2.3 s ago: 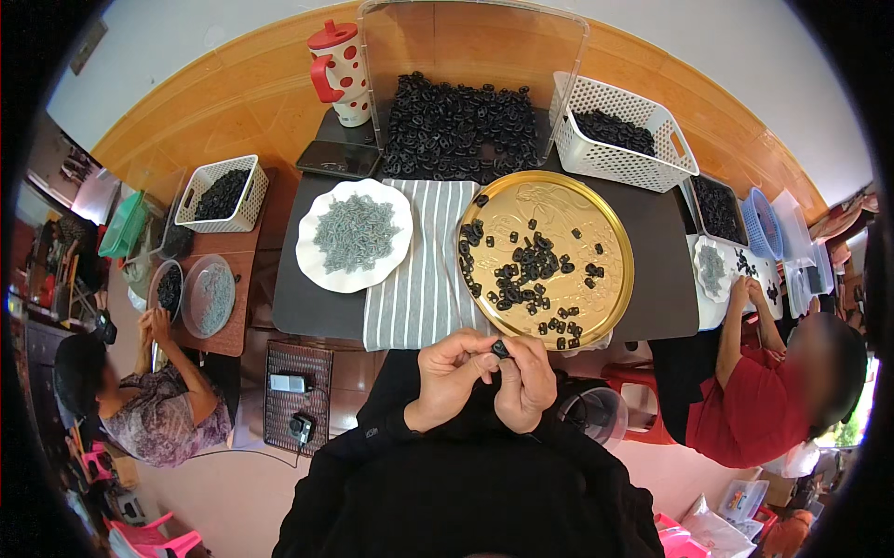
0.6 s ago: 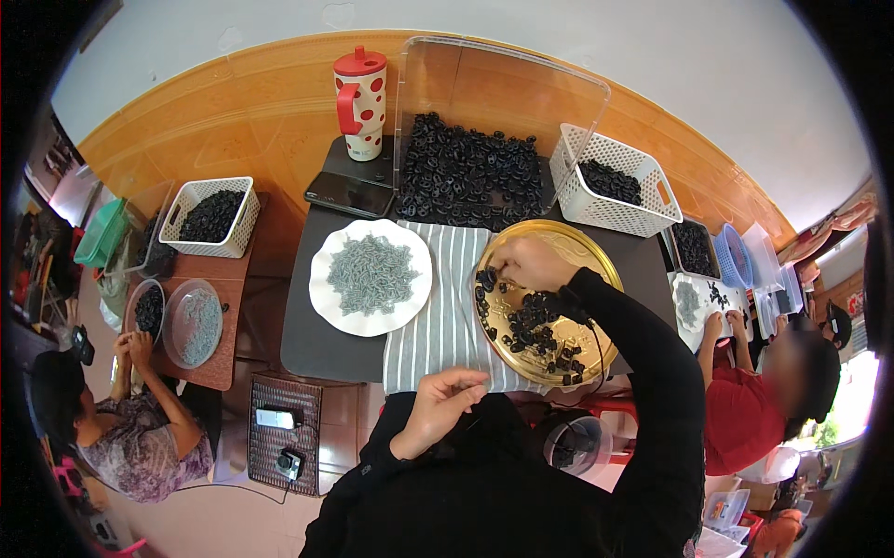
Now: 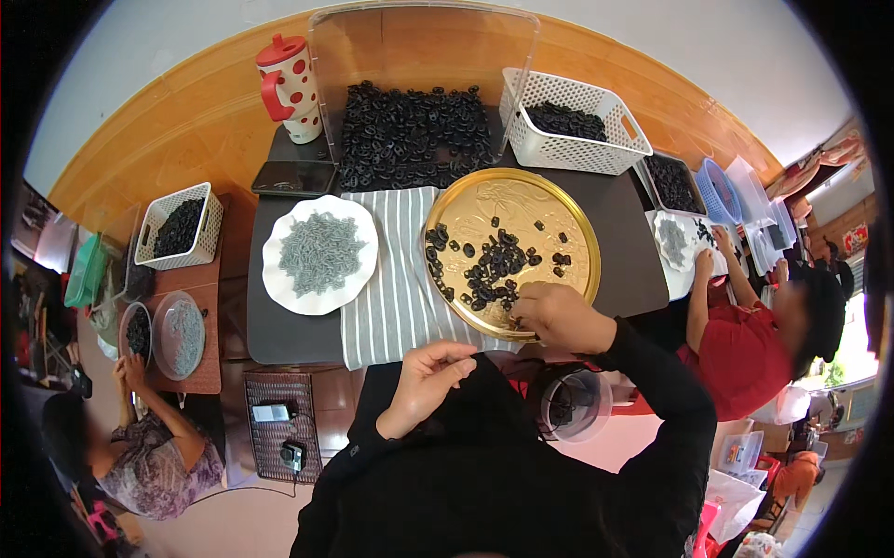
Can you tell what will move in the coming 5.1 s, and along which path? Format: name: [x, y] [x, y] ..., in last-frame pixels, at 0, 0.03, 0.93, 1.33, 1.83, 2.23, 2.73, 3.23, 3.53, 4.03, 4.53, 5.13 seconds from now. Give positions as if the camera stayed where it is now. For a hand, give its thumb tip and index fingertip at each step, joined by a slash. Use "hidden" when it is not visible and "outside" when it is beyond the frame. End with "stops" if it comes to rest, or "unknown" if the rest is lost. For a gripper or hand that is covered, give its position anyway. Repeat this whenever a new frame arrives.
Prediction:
small black plastic clip half: hidden hidden [504, 336] [493, 338] [489, 344] [482, 342] [473, 339] [470, 338] [476, 335] [478, 336] [473, 340] [460, 328]
left hand: [471, 364]/[476, 350] [471, 364]/[476, 350] [489, 346]/[497, 333] [483, 340]/[492, 335] [477, 345]/[492, 343] [473, 348]/[485, 345] [464, 339]/[471, 325] [463, 341]/[469, 324] [469, 338]/[474, 323] [472, 340]/[476, 323] [467, 342]/[471, 327] [454, 334]/[460, 316]
right hand: [528, 321]/[522, 316] [526, 323]/[523, 318] [516, 339]/[520, 335] [505, 335]/[505, 335] [503, 346]/[500, 340] [504, 355]/[498, 348] [520, 329]/[516, 323] [506, 334]/[505, 325] [508, 323]/[505, 320] [489, 330]/[485, 329] [480, 334]/[482, 332] [510, 299]/[507, 287]

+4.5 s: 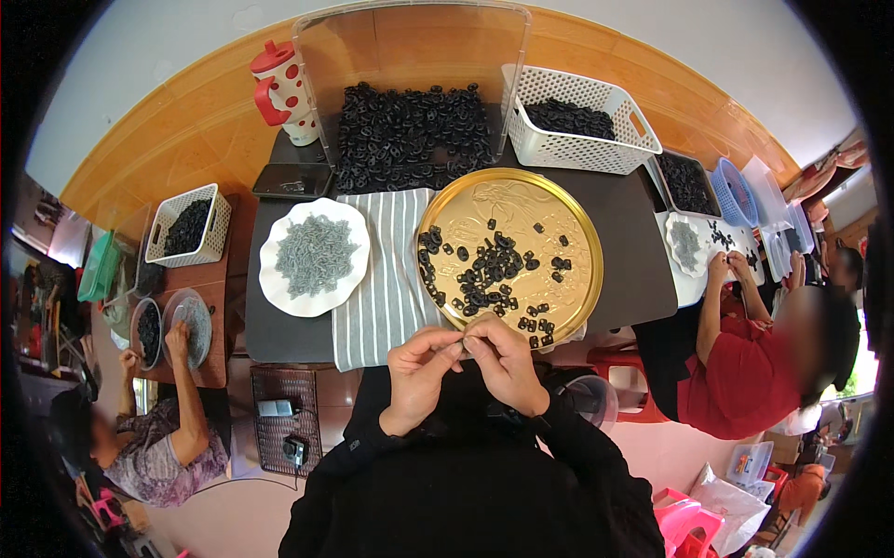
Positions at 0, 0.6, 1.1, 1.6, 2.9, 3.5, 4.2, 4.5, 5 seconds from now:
small black plastic clip half: [462, 346] [450, 333] [456, 333] [462, 341] stops
small black plastic clip half: hidden hidden [484, 319] [476, 324] [464, 332] stops
right hand: [470, 340]/[472, 338] [507, 303]/[503, 291] [492, 323]/[478, 306] [485, 322]/[479, 308] [475, 330]/[474, 326] [471, 335]/[471, 334] stops

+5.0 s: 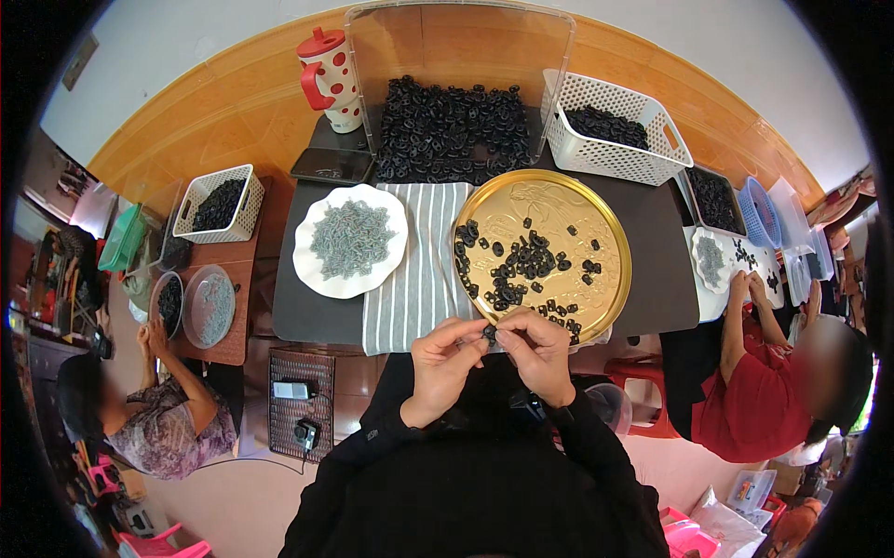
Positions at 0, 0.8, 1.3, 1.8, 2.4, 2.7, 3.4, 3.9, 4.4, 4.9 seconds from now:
small black plastic clip half: [489, 333] [494, 340] [494, 349] [497, 351] hidden hidden hidden hidden hidden hidden
small black plastic clip half: [490, 331] [496, 338] [494, 347] [497, 351] hidden hidden hidden hidden hidden hidden
pinch of small metal springs: hidden hidden hidden hidden hidden hidden hidden [363, 238] [378, 231] [478, 211]
left hand: [483, 343]/[487, 321] [487, 351]/[491, 328] [486, 357]/[490, 341] [491, 357]/[497, 343] [470, 342]/[475, 320] [464, 340]/[471, 323] [406, 319]/[405, 298] [380, 322]/[379, 303] [386, 324]/[386, 307] [396, 324]/[398, 307]
right hand: [501, 334]/[501, 330] [494, 353]/[502, 335] [497, 357]/[505, 344] [500, 356]/[508, 349] [625, 144]/[622, 132] [535, 262]/[529, 247] [420, 251]/[401, 232] [390, 258]/[373, 241] [381, 239]/[373, 231] [478, 213]/[477, 209]

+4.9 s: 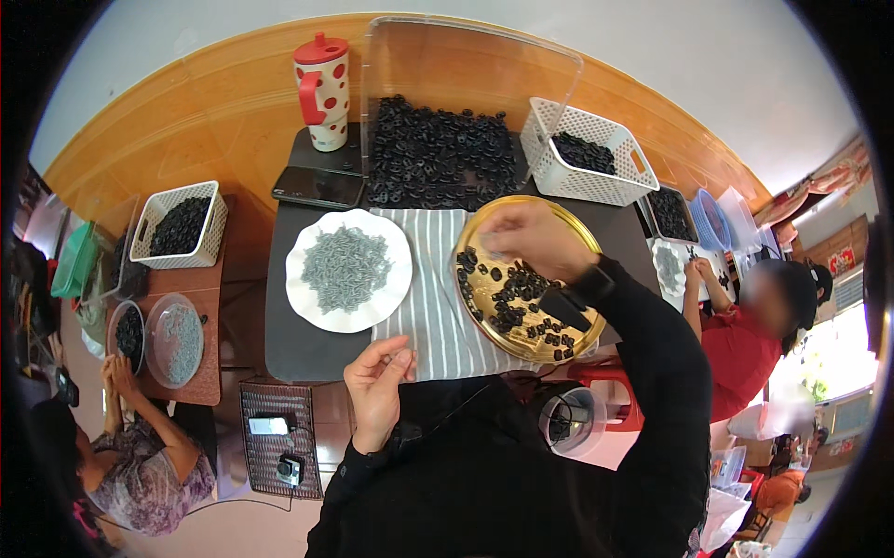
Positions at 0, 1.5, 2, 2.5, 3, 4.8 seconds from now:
pinch of small metal springs: [487, 240] [560, 303] stops
small black plastic clip half: hidden [563, 292] [548, 308] [531, 328] [509, 350] [479, 349]
left hand: [407, 355]/[408, 338] [490, 363]/[494, 348] [511, 358]/[518, 348] [505, 360]/[510, 342] [505, 356]/[510, 339] [478, 357]/[484, 336]
right hand: [486, 242]/[483, 238] [569, 298]/[571, 291] [564, 335]/[564, 334] [586, 328]/[586, 324] [583, 326]/[585, 323] [522, 322]/[521, 310]

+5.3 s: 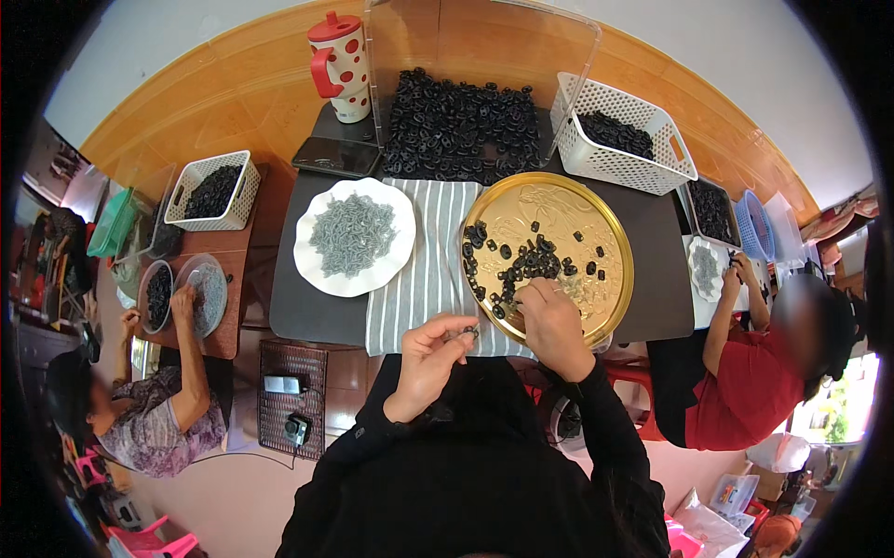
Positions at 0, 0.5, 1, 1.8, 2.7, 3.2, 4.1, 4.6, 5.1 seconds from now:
small black plastic clip half: [471, 331] [476, 334] [482, 337] [488, 342] [494, 345] [492, 347] [489, 349] stops
small black plastic clip half: [518, 303] [520, 318] [501, 328] [492, 336] [496, 343] [494, 346] [491, 348] stops
left hand: [470, 337]/[476, 319] [473, 341]/[479, 323] [479, 342]/[487, 325] [480, 345]/[487, 329] [485, 354]/[492, 336] [484, 355]/[491, 338] [485, 360]/[489, 338] stops
right hand: [530, 309]/[526, 302] [526, 322]/[515, 312] [510, 333]/[503, 317] [502, 339]/[497, 326] [504, 346]/[498, 336] [501, 348]/[496, 341] [499, 360]/[491, 343] [495, 361]/[490, 335] [499, 362]/[492, 335]

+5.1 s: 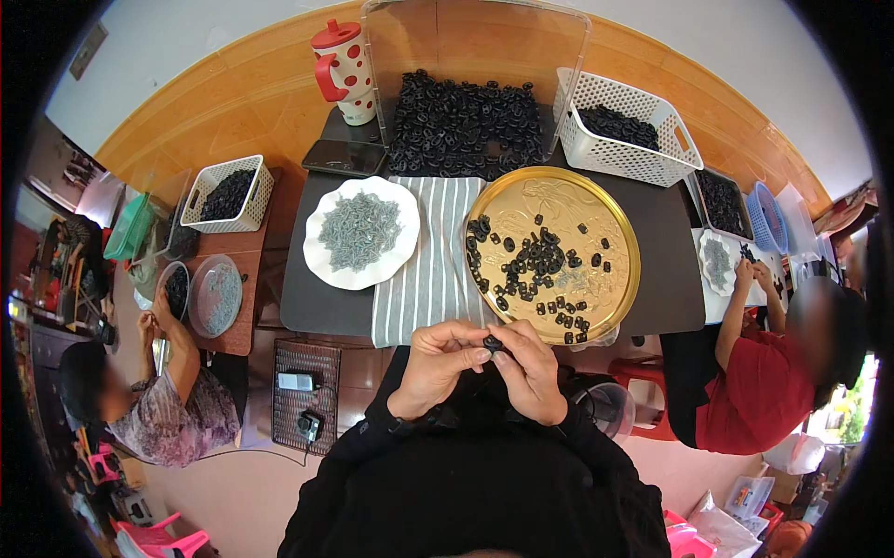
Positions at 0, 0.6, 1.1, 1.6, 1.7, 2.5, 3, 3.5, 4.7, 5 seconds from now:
small black plastic clip half: [494, 345] [496, 350] [500, 351] [656, 124] [673, 92] hidden hidden hidden hidden hidden
small black plastic clip half: [494, 343] [496, 350] [500, 351] [656, 124] [673, 92] hidden hidden hidden hidden hidden
small black plastic clip half: hidden hidden hidden hidden hidden [547, 236] [526, 294] [511, 318] [509, 329] [511, 331]
left hand: [484, 354]/[486, 333] [490, 359]/[491, 340] [496, 358]/[495, 342] [479, 342]/[483, 319] [479, 343]/[484, 322] [475, 343]/[479, 328] [502, 336]/[506, 316] [507, 322]/[513, 310] [503, 333]/[508, 320] [506, 334]/[512, 323]
right hand: [501, 352]/[493, 324] [497, 356]/[499, 331] [507, 351]/[502, 334] [641, 185]/[636, 182] [660, 148]/[653, 141] [556, 245]/[559, 237] [530, 300]/[532, 301] [518, 327]/[516, 325] [601, 297]/[597, 282] [601, 297]/[597, 286]

